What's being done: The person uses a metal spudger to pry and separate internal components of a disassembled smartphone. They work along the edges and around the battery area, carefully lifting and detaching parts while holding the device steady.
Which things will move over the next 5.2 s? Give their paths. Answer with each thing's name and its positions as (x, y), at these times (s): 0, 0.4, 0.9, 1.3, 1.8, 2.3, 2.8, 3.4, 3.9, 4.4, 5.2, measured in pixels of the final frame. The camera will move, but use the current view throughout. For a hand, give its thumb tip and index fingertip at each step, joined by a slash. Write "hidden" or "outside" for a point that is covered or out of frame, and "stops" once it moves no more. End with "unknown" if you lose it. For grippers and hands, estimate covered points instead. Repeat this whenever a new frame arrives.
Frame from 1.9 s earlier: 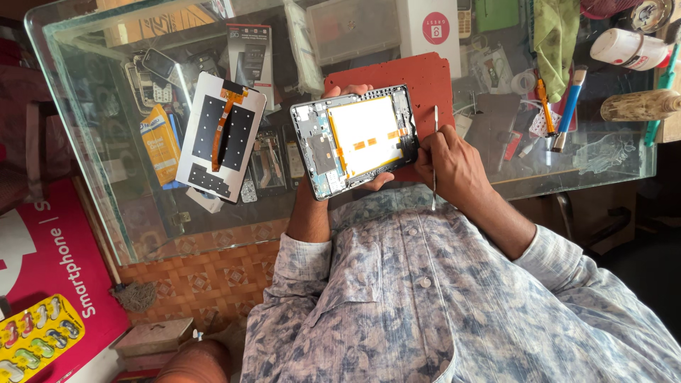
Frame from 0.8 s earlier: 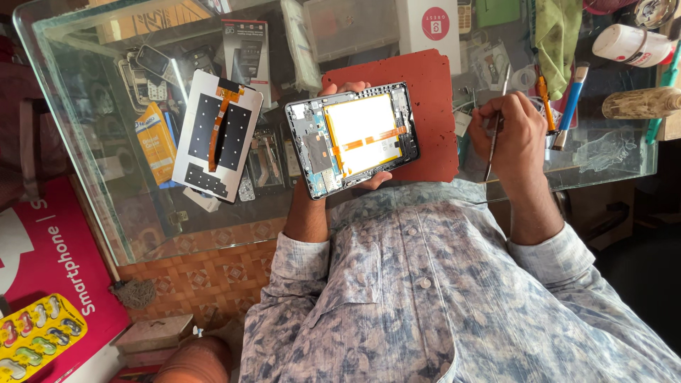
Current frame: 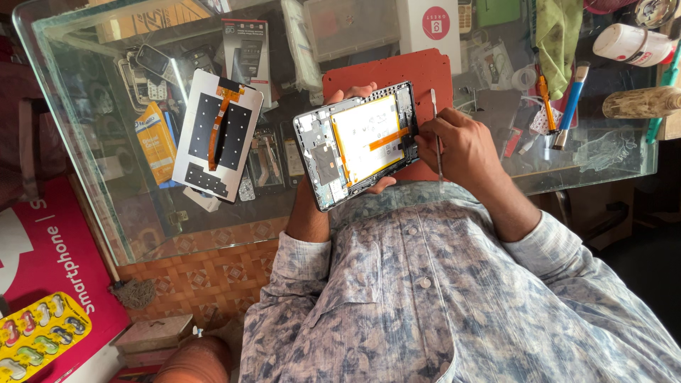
disassembled smartphone with exposed battery: (358, 145) (358, 146) (358, 149) (356, 154) (358, 153) (356, 152) (353, 151) (354, 149) (353, 147) (353, 147) (370, 165)
metal spudger: (437, 138) (433, 141) (431, 142) (430, 143) (437, 147) (429, 152) (429, 151) (439, 149) (464, 149) (454, 158) (443, 141)
left hand: (391, 185)/(346, 99) (392, 189)/(347, 103) (393, 192)/(347, 106) (392, 192)/(344, 108) (393, 189)/(340, 103) (391, 188)/(341, 103) (389, 186)/(339, 101) (388, 185)/(338, 100) (384, 187)/(339, 100) (383, 188)/(340, 98) (401, 205)/(356, 126)
right hand: (419, 140)/(424, 133) (416, 138)/(425, 132) (415, 133)/(425, 133) (418, 135)/(428, 133) (418, 142)/(422, 130) (416, 146)/(425, 140) (417, 145)/(424, 139) (424, 152)/(426, 137) (445, 134)/(435, 130) (435, 148)/(432, 138) (423, 133)/(428, 128)

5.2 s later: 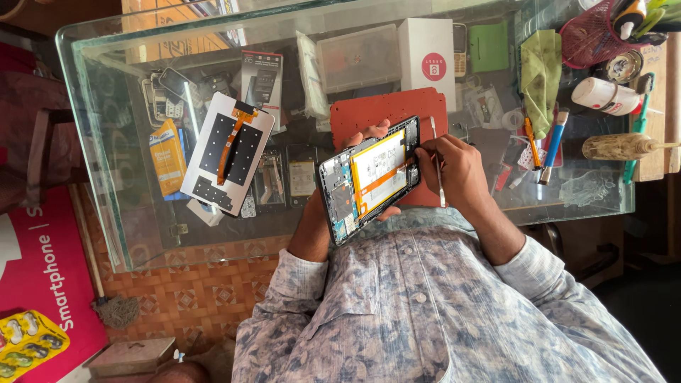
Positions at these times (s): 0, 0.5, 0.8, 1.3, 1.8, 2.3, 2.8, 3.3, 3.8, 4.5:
disassembled smartphone with exposed battery: (370, 177) (374, 151) (380, 150) (375, 151) (376, 149) (379, 148) stops
metal spudger: (437, 162) (441, 153) (447, 148) (443, 146) (443, 146) (477, 152) (495, 156) (470, 164) (465, 160) (499, 156)
left hand: (397, 217)/(360, 139) (393, 200)/(379, 136) (331, 170)/(327, 140) (416, 157)/(414, 123) (416, 154)/(417, 118) (416, 152)/(419, 121) (449, 154)/(436, 144) (443, 149)/(433, 143) (442, 146)/(432, 143) (452, 156)/(457, 148)
right hand: (419, 153)/(424, 149) (430, 145)/(439, 146) (435, 140)/(445, 141) (431, 140)/(441, 138) (433, 138)/(443, 136) (462, 128)/(467, 126) (479, 137)/(491, 139) (456, 151)/(461, 147) (452, 148)/(458, 145) (487, 139)/(489, 140)

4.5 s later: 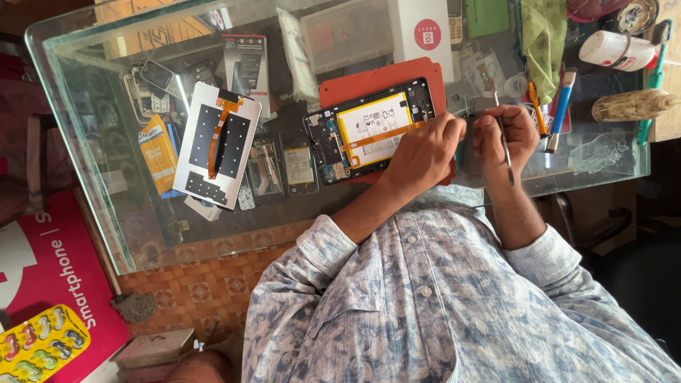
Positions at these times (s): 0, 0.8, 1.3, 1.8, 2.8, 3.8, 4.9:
disassembled smartphone with exposed battery: (371, 131) (371, 131) (371, 131) (379, 128) (405, 112) stops
metal spudger: (502, 133) (508, 133) (458, 147) (413, 156) (401, 144) (403, 148) (553, 132)
left hand: (450, 138)/(455, 129) (463, 107)/(469, 91) (320, 124)/(315, 114) (314, 137)/(311, 124) (346, 112)/(336, 122) (337, 117)/(329, 122) (469, 121)/(487, 108)
right hand: (489, 115)/(491, 116) (494, 112)/(495, 116) (448, 129)/(441, 125) (403, 147)/(396, 135) (390, 136)/(387, 127) (390, 136)/(387, 129) (555, 113)/(559, 115)

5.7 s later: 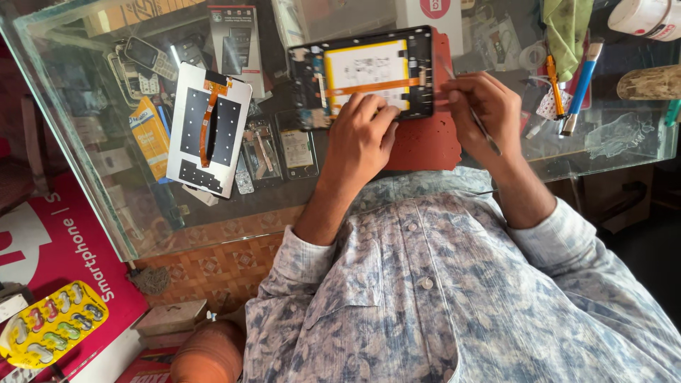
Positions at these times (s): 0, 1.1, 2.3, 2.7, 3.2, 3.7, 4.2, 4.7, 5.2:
disassembled smartphone with exposed battery: (362, 78) (357, 79) (356, 81) (359, 79) (359, 79) (358, 80) (356, 80) (355, 93) (355, 93)
metal spudger: (469, 106) (456, 113) (474, 105) (554, 93) (519, 97) (476, 90) (436, 87) (415, 160) (414, 160)
left hand: (395, 125)/(395, 113) (404, 118)/(412, 112) (432, 105)/(421, 103) (464, 127)/(463, 119) (458, 121)/(464, 108) (440, 121)/(423, 99) (415, 144)/(411, 133) (315, 146)/(315, 135) (335, 128)/(324, 138)
right hand: (457, 90)/(449, 86) (441, 97)/(432, 90) (452, 95)/(451, 82) (539, 74)/(539, 64) (505, 86)/(503, 77) (458, 89)/(462, 63) (424, 90)/(426, 68) (400, 151)/(406, 150) (397, 151)/(401, 149)

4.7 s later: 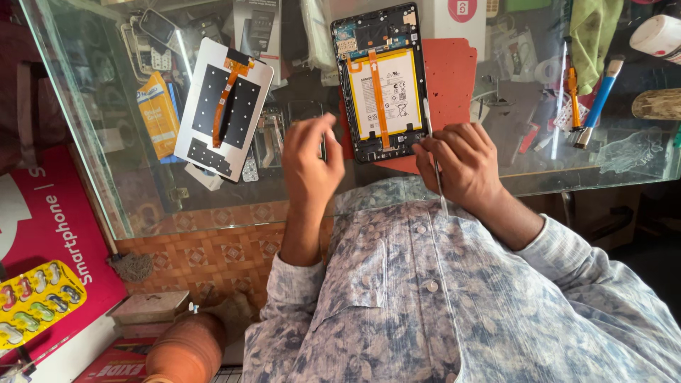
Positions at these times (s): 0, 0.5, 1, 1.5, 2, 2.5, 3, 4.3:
disassembled smartphone with exposed battery: (381, 83) (379, 84) (379, 84) (378, 85) (381, 80) (381, 80) (381, 80) (407, 82)
metal spudger: (434, 155) (432, 155) (422, 155) (424, 154) (553, 118) (552, 118) (499, 117) (482, 122)
left hand: (335, 132)/(336, 122) (354, 118)/(342, 127) (352, 118)/(345, 129) (348, 123)/(341, 125) (464, 119)/(467, 112) (493, 106)/(493, 100) (441, 112)/(443, 93) (363, 100)/(357, 109)
right hand: (420, 145)/(427, 145) (417, 145)/(421, 143) (408, 150)/(412, 144) (411, 149)/(413, 141) (548, 96)/(543, 98) (546, 95)/(542, 104) (487, 116)/(492, 92) (470, 128)/(473, 109)

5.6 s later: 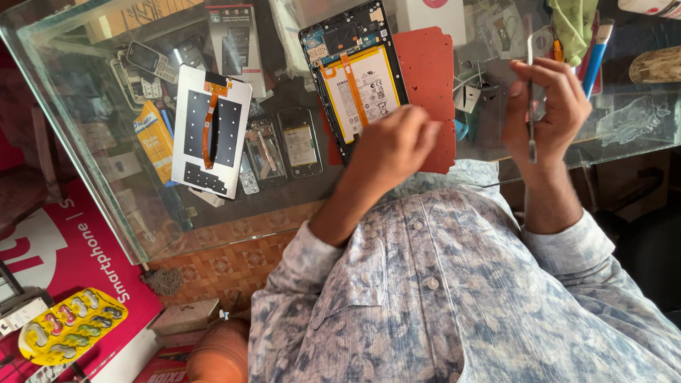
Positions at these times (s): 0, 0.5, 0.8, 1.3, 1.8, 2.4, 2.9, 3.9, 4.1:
disassembled smartphone with exposed battery: (354, 82) (354, 82) (354, 82) (361, 87) (371, 94) (375, 110) stops
metal spudger: (530, 98) (510, 98) (446, 111) (440, 140) (472, 120) (476, 133) (454, 138) (483, 125) (483, 121)
left hand: (433, 124)/(420, 127) (451, 127)/(457, 104) (352, 70)/(323, 48) (395, 90)/(330, 33) (404, 118)/(377, 56) (407, 147)/(400, 89) stops
right hand: (516, 76)/(517, 68) (497, 85)/(497, 74) (434, 110)/(429, 94) (428, 126)/(420, 117) (463, 111)/(459, 91) (463, 120)/(457, 109) (448, 129)/(442, 112) (464, 109)/(458, 101) (468, 107)/(463, 99)

